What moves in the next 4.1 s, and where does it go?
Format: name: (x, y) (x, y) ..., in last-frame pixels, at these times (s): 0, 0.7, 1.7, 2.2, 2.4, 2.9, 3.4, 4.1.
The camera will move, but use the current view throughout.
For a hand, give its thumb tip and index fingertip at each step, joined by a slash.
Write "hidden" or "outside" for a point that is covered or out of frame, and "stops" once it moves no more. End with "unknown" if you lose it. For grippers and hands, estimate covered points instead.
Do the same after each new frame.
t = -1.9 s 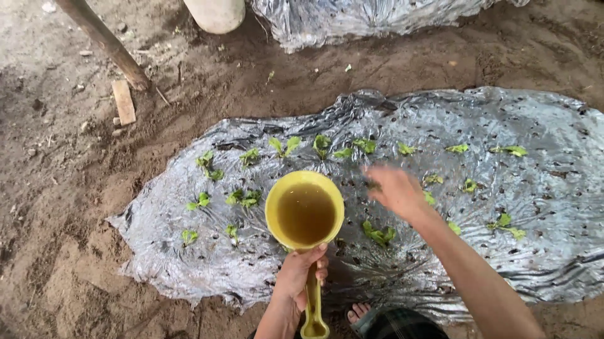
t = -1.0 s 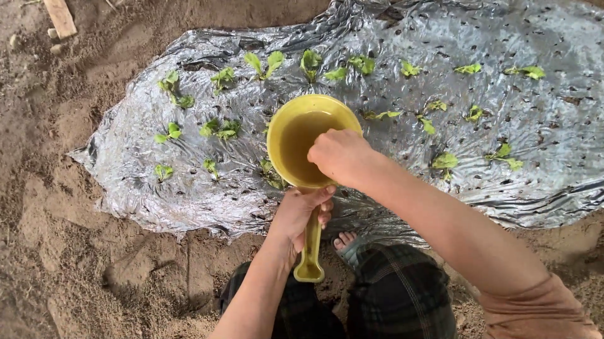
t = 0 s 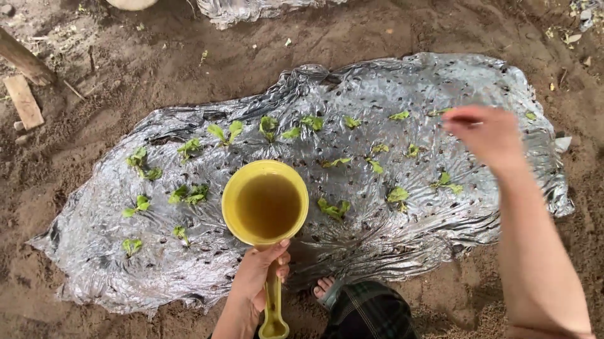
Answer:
yellow plastic water dipper: (266, 217) (275, 211) (224, 220) (229, 227) (233, 232) hidden hidden hidden
left hand: (287, 241)/(288, 243) (298, 236)/(294, 238) (244, 237)/(250, 240) unknown
right hand: (455, 120)/(451, 120) (285, 201)/(272, 198) (222, 109)/(235, 142) (335, 56)/(324, 41) (263, 87)/(228, 52) unknown

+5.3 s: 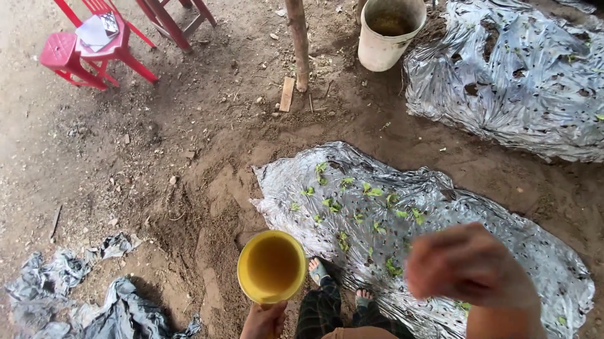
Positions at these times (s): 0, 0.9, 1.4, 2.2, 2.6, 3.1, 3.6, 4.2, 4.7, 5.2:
yellow plastic water dipper: (271, 277) (309, 269) (271, 275) (327, 260) (317, 255) (320, 264) (363, 305) (387, 338) (406, 323) (438, 333)
left hand: (286, 302)/(285, 304) (323, 296)/(320, 298) (287, 300)/(286, 294) (329, 291)/(330, 294) (317, 287)/(314, 287) (322, 294)/(319, 294) (370, 338)/outside outside outside outside
right hand: (433, 285)/(421, 297) (308, 280)/(301, 266) (356, 264)/(359, 264) (334, 278)/(333, 276) (419, 260)/(421, 274) (386, 269)/(383, 258) (390, 325)/(386, 324) (556, 325)/(555, 325) (438, 333)/(431, 327) outside

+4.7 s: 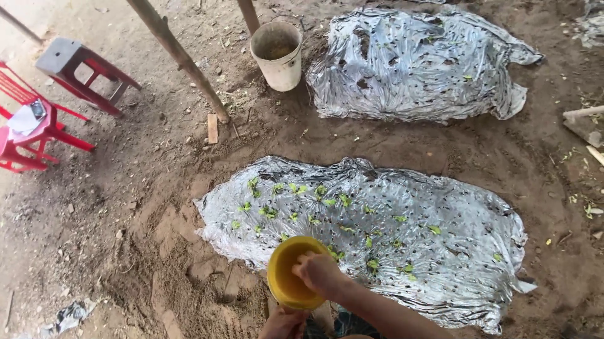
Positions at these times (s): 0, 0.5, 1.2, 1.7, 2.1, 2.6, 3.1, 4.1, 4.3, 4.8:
yellow plastic water dipper: (301, 282) (318, 278) (327, 277) (316, 285) (325, 292) (301, 281) (257, 288) (246, 289) (258, 284) (239, 284)
left hand: (309, 311)/(303, 313) (325, 309)/(322, 311) (334, 308)/(332, 309) (323, 314)/(324, 313) (335, 321)/(327, 332) (312, 309)/(309, 313) (269, 315)/(273, 312) (258, 314)/(259, 319) (267, 307)/(266, 307) (251, 309)/(255, 307)
right hand: (304, 273)/(300, 271) (313, 287)/(302, 277) (391, 246)/(386, 231) (388, 255)/(386, 234) (308, 284)/(322, 293) (285, 284)/(276, 266) (250, 283)/(250, 267) (248, 288)/(248, 284) (243, 290)/(231, 281) (253, 249)/(255, 270)

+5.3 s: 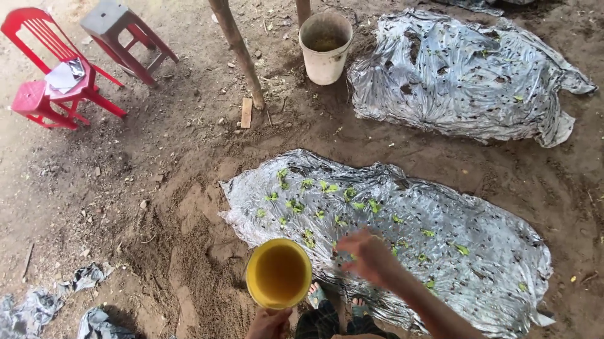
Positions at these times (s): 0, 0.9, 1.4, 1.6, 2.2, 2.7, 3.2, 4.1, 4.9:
yellow plastic water dipper: (278, 282) (302, 271) (294, 269) (305, 270) (331, 275) (358, 300) (405, 304) (387, 306) (425, 311)
left hand: (291, 310)/(291, 307) (308, 301)/(307, 299) (299, 295)/(299, 294) (307, 299)/(301, 304) (340, 305)/(337, 301) (371, 332)/(366, 329) (417, 336)/outside (397, 338)/(394, 336) outside
right hand: (342, 268)/(336, 250) (382, 314)/(377, 315) (374, 255)/(368, 230) (324, 260)/(317, 246) (469, 329)/(473, 325) (458, 296)/(448, 275) (429, 316)/(415, 295) (511, 316)/(505, 285) outside

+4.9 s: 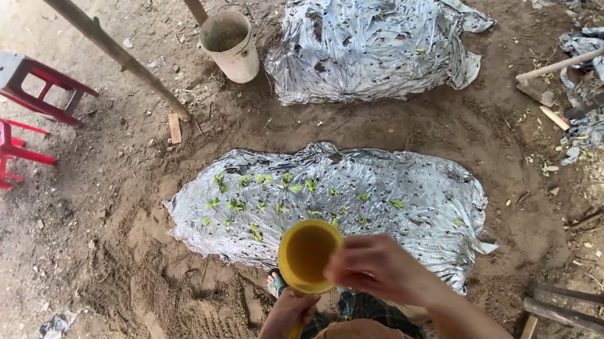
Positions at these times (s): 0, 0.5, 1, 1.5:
yellow plastic water dipper: (311, 266) (306, 270) (323, 269) (319, 268)
left hand: (319, 296)/(317, 296) (314, 299)/(313, 294) (331, 299)/(324, 302) (325, 297)/(324, 297)
right hand: (333, 281)/(328, 277) (393, 252)/(384, 238) (325, 272)/(316, 265) (379, 250)/(380, 254)

